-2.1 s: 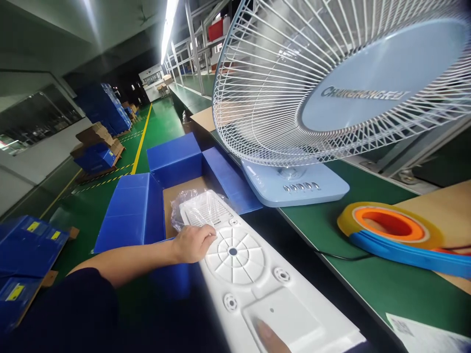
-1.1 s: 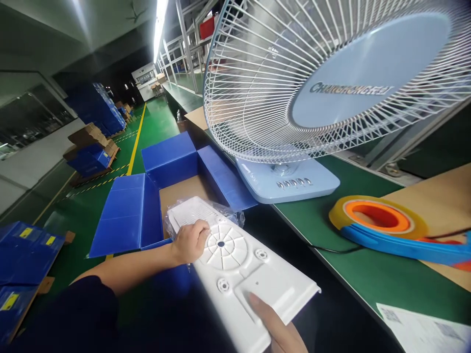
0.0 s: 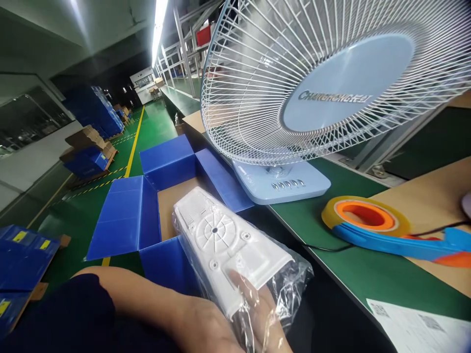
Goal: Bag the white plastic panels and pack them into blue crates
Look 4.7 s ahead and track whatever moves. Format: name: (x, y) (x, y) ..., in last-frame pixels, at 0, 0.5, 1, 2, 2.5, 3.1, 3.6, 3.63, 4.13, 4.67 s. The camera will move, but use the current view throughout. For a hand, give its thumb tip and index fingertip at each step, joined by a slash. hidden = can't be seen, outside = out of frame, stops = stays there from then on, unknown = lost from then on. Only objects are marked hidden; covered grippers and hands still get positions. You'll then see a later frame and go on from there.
white plastic panel: (223, 242) (221, 247) (199, 248) (177, 208) (173, 205) (173, 208) (179, 205) (179, 206) (184, 221) (192, 223)
clear plastic bag: (234, 257) (229, 258) (204, 256) (186, 209) (180, 205) (177, 209) (182, 206) (182, 207) (186, 221) (194, 224)
left hand: outside (186, 193)/(186, 194) (215, 244)/(219, 223) (193, 197)/(185, 197) (203, 184)/(190, 186) (209, 194)/(193, 193) (212, 203)/(200, 196) (213, 204)/(201, 197) (217, 213)/(208, 210) (216, 211)/(208, 211)
right hand: (231, 268)/(233, 253) (242, 280)/(237, 256) (219, 277)/(216, 251) (238, 248)/(237, 231) (231, 290)/(226, 277) (231, 297)/(226, 286) (234, 296)/(228, 286) (234, 295)/(228, 286) (241, 296)/(234, 289) (247, 289)/(238, 286)

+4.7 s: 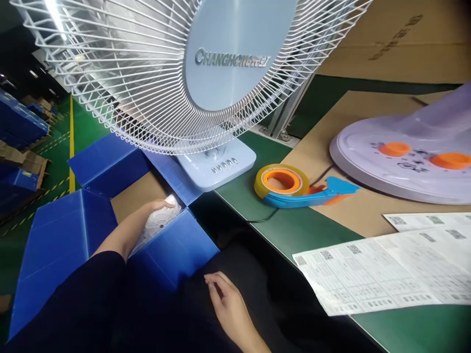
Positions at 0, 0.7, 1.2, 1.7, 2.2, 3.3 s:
white plastic panel: (155, 226) (157, 227) (142, 236) (142, 236) (142, 236) hidden
clear plastic bag: (156, 226) (158, 227) (143, 236) (143, 236) (143, 236) hidden
left hand: (174, 205)/(168, 207) (178, 203)/(174, 202) (191, 221)/(187, 229) (317, 289)/(296, 293) (370, 295)/(339, 295) (377, 276)/(334, 272)
right hand: (209, 281)/(202, 280) (210, 280)/(204, 279) (209, 283)/(203, 282) (258, 330)/(246, 321) unknown

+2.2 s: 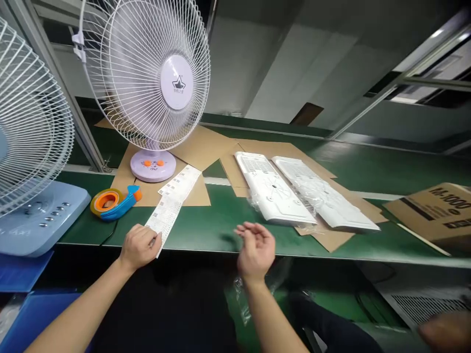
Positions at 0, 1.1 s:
left hand: (160, 233)/(155, 244) (155, 224)/(149, 235)
right hand: (247, 229)/(255, 226) (279, 196)/(280, 190)

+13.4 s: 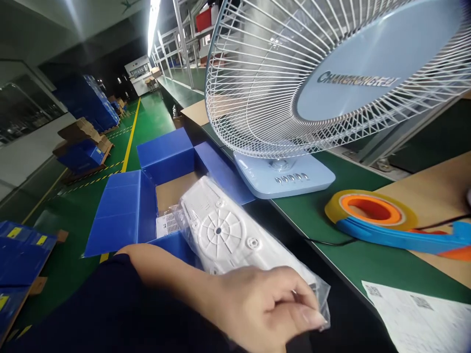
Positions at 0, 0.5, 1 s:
white plastic panel: hidden (237, 254) (175, 202)
clear plastic bag: (239, 250) (250, 270) (175, 209)
left hand: (322, 323)/(307, 311) (191, 186)/(186, 184) (132, 195)/(133, 199)

